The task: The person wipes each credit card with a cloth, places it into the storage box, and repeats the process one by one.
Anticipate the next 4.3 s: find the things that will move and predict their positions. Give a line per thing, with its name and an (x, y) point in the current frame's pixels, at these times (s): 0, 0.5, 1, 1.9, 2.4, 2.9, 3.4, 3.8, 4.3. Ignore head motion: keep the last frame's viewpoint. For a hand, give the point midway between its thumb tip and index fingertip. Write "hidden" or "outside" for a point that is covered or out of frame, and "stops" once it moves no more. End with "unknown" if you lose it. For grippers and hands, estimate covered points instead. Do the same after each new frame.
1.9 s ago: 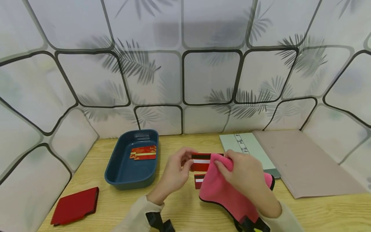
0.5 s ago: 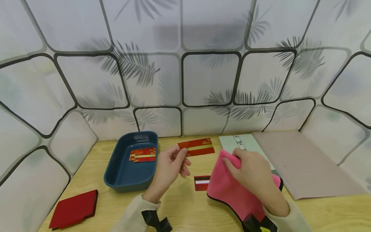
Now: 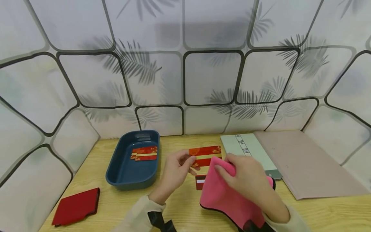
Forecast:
pink cloth with black trim: (227, 196) (221, 200) (220, 198) (227, 195) (235, 190) (240, 192) (222, 201) (222, 201) (223, 197)
red and gold credit card: (205, 155) (212, 158) (210, 161) (207, 165) (206, 162) (202, 156) (209, 161) (207, 162) (204, 164)
left hand: (196, 160) (201, 162) (206, 164) (199, 161) (195, 158) (190, 155) (204, 163) (206, 167) (205, 164)
right hand: (221, 170) (212, 173) (210, 168) (222, 164) (232, 158) (230, 163) (212, 172) (211, 171) (217, 168)

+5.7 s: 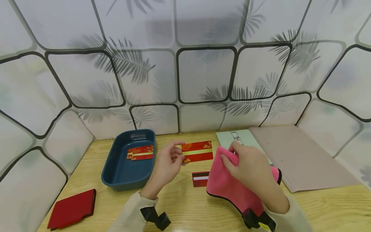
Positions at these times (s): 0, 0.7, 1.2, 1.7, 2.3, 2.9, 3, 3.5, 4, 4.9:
pink cloth with black trim: (232, 187) (216, 196) (217, 194) (221, 193) (225, 185) (226, 185) (226, 185) (225, 187) (226, 186) (231, 184)
red and gold credit card: (197, 152) (205, 157) (199, 161) (195, 166) (156, 147) (132, 148) (132, 149) (141, 152) stops
left hand: (185, 150) (199, 159) (199, 161) (185, 163) (145, 145) (120, 145) (122, 147) (132, 150) (132, 147) (184, 172)
right hand: (226, 157) (207, 169) (211, 164) (213, 163) (219, 156) (219, 156) (218, 156) (217, 157) (219, 157) (228, 153)

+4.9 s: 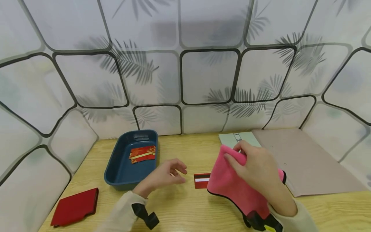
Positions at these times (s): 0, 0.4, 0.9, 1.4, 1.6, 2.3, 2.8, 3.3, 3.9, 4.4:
pink cloth with black trim: (233, 186) (233, 185) (232, 187) (231, 187) (230, 187) (217, 200) (216, 198) (218, 196) (228, 189) (244, 177)
red and gold credit card: (202, 181) (202, 181) (201, 179) (201, 176) (200, 172) (202, 158) (200, 159) (201, 158) (201, 160) (196, 154)
left hand: (186, 173) (197, 174) (199, 181) (198, 179) (195, 172) (195, 156) (202, 163) (200, 162) (195, 160) (187, 154)
right hand: (230, 155) (230, 155) (229, 156) (227, 157) (225, 157) (207, 171) (207, 170) (212, 168) (223, 158) (238, 151)

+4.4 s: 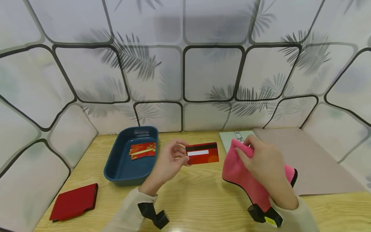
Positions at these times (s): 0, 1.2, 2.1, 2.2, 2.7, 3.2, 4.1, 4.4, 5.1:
pink cloth with black trim: (246, 177) (217, 197) (224, 193) (225, 192) (235, 185) (238, 182) (236, 184) (232, 187) (218, 195)
red and gold credit card: (202, 153) (210, 159) (202, 164) (202, 164) (205, 159) (202, 156) (198, 149) (196, 148) (212, 156)
left hand: (189, 152) (202, 162) (197, 161) (197, 160) (192, 156) (190, 154) (186, 149) (188, 151) (202, 158)
right hand: (240, 150) (208, 166) (216, 163) (217, 161) (231, 154) (234, 152) (232, 154) (227, 157) (207, 166)

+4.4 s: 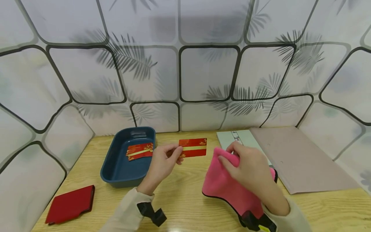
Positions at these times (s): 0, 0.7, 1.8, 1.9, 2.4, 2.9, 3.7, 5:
pink cloth with black trim: (228, 186) (215, 194) (219, 190) (220, 189) (229, 182) (229, 186) (216, 196) (228, 186)
red and gold credit card: (193, 148) (209, 155) (200, 160) (200, 160) (202, 157) (198, 153) hidden (201, 159)
left hand: (184, 151) (199, 157) (197, 158) (196, 158) (192, 154) (187, 152) (200, 163) (192, 157)
right hand: (224, 157) (204, 166) (215, 160) (217, 160) (227, 153) (225, 157) (205, 165) (223, 155)

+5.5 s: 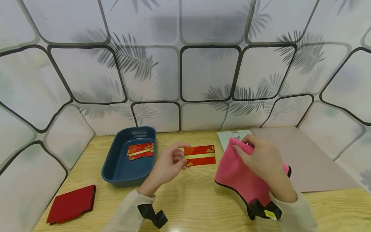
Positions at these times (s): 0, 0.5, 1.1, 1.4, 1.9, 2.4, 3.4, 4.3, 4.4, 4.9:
pink cloth with black trim: (241, 177) (226, 195) (218, 197) (221, 195) (228, 192) (238, 184) (229, 190) (228, 192) (227, 192) (231, 192)
red and gold credit card: (200, 155) (204, 159) (198, 163) (199, 166) (201, 164) (200, 164) (135, 146) (142, 151) stops
left hand: (189, 154) (196, 159) (200, 165) (198, 163) (193, 161) (188, 159) (126, 143) (133, 145) (134, 143) (141, 147)
right hand: (237, 148) (214, 165) (209, 166) (213, 164) (221, 160) (229, 156) (218, 161) (215, 163) (214, 164) (219, 162)

